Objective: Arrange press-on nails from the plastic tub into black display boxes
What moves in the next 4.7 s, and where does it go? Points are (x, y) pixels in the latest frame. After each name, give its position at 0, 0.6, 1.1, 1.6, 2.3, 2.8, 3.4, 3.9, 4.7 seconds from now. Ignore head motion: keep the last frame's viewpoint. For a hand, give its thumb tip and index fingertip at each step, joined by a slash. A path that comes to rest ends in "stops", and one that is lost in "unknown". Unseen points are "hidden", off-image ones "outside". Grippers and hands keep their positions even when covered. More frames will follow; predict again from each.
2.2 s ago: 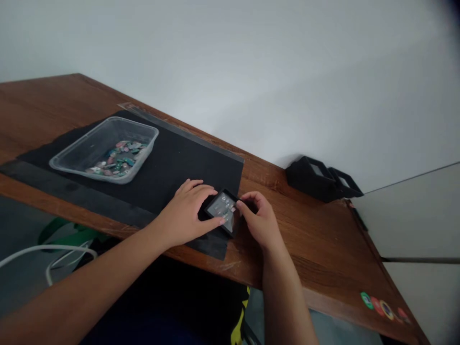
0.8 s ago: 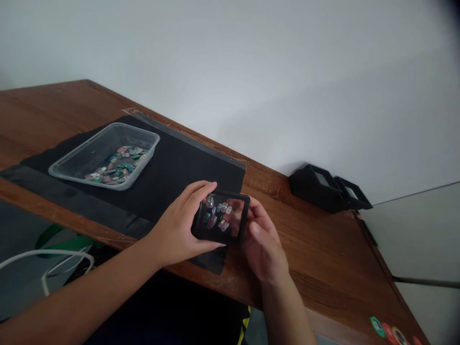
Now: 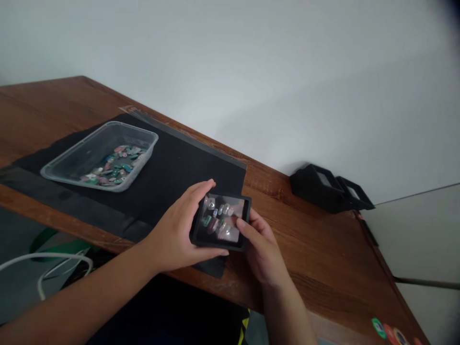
black display box with press-on nails: (221, 220) (229, 232) (229, 236) (230, 235) (228, 236) (228, 230) (225, 227) stops
left hand: (224, 247)/(216, 181) (226, 272)/(224, 193) (226, 272)/(229, 200) (227, 270)/(230, 201) (224, 267)/(228, 203) (223, 262)/(221, 192) (223, 267)/(218, 189) (225, 262)/(222, 196) (224, 261)/(220, 191)
right hand: (236, 218)/(229, 210) (232, 222)/(227, 213) (223, 234)/(225, 218) (223, 235)/(226, 219) (222, 234)/(228, 219) (241, 212)/(230, 214) (245, 205)/(227, 230) (243, 210)/(227, 228) unknown

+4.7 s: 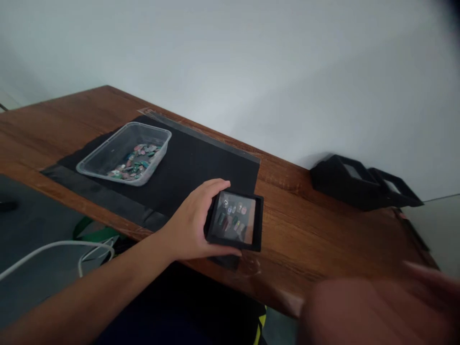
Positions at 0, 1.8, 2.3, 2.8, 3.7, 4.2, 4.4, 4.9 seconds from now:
left hand: (238, 254)/(232, 182) (237, 248)/(232, 191) (237, 237)/(230, 192) (235, 256)/(235, 196) (237, 256)/(241, 199) (233, 249)/(237, 186) stops

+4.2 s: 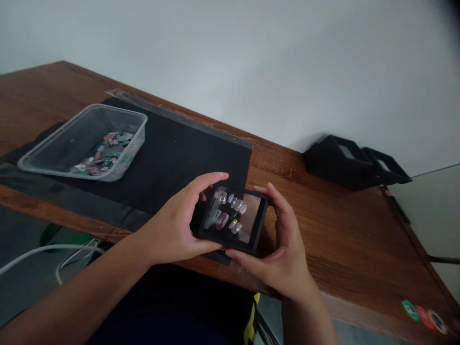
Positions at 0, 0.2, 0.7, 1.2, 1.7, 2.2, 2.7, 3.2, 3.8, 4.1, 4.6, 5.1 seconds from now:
black display box with press-on nails: (233, 217) (235, 216) (234, 218) (234, 217) (231, 217) (233, 226) (247, 229) (298, 241) outside (438, 213) (360, 219) (364, 216)
left hand: (225, 243)/(225, 175) (223, 242)/(224, 176) (224, 242)/(227, 179) (223, 244)/(224, 180) (223, 242)/(226, 179) (220, 281)/(221, 177) (188, 177)/(205, 172) (200, 180)/(199, 171) (216, 196)/(199, 172) (217, 198)/(201, 174) (221, 200)/(211, 175) (232, 146)/(217, 127)
right hand: (230, 247)/(271, 184) (231, 245)/(277, 182) (230, 246)/(271, 184) (231, 245)/(267, 187) (230, 245)/(261, 189) (231, 257)/(261, 201) (238, 258)/(278, 204) (279, 265)/(339, 219) outside (433, 226)/outside (359, 232)/(384, 210) (345, 228)/(380, 212)

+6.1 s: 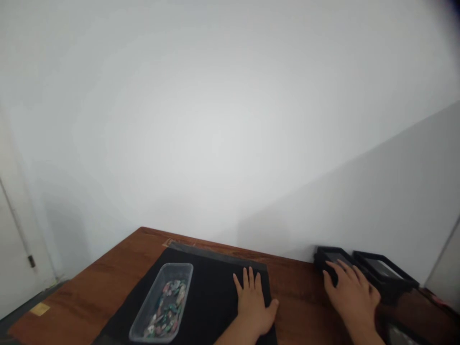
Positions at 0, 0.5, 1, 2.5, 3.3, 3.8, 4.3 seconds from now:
empty black display box: (335, 258) (338, 262) (288, 251) (274, 283) (278, 288) (278, 291) (273, 286)
left hand: (280, 298)/(259, 273) (280, 299)/(260, 274) (267, 266)/(255, 251) (274, 296)/(281, 271) (285, 309)/(262, 263) (266, 272)/(288, 293) (279, 321)/(279, 271)
right hand: (331, 269)/(328, 263) (338, 272)/(336, 262) (291, 277)/(282, 271) (268, 307)/(278, 260) (281, 310)/(270, 268) (271, 319)/(275, 269) (274, 308)/(276, 265)

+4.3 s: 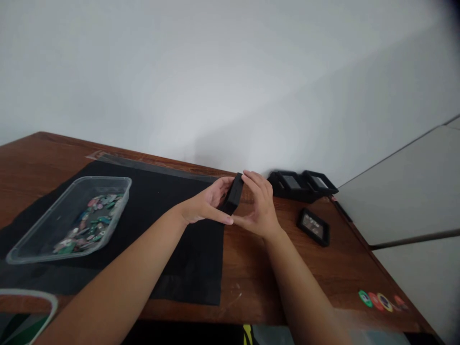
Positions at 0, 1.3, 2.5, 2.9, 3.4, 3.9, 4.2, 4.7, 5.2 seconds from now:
empty black display box: (232, 196) (233, 197) (232, 210) (232, 212) (232, 212) (236, 216) stops
left hand: (233, 225)/(243, 183) (238, 198)/(237, 191) (232, 211)/(229, 202) (230, 215)/(230, 202) (231, 215)/(226, 203) (236, 221)/(231, 203) (238, 223)/(234, 206) (236, 200)/(239, 179) (237, 222)/(242, 199)
right hand: (228, 212)/(242, 176) (228, 210)/(228, 184) (232, 214)/(222, 196) (233, 219)/(221, 204) (233, 219)/(233, 223) (236, 225)/(229, 225) (235, 230)/(235, 226) (240, 226)/(238, 224) (236, 233)/(239, 228)

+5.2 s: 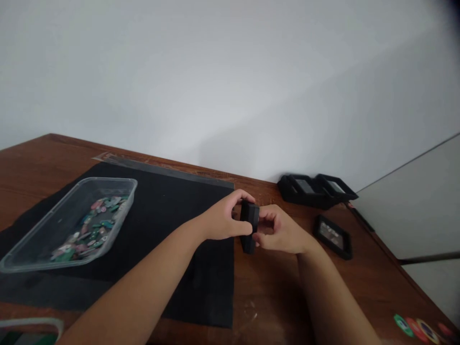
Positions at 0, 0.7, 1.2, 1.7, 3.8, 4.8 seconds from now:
empty black display box: (249, 226) (247, 220) (248, 221) (246, 214) (261, 264) (266, 264)
left hand: (250, 230)/(255, 204) (249, 226)/(249, 203) (249, 230)/(251, 204) (246, 228)/(252, 200) (244, 202)/(257, 233) (249, 199)/(256, 223)
right hand: (251, 242)/(253, 236) (250, 235)/(251, 232) (251, 235)/(254, 234) (252, 233)/(252, 226) unknown

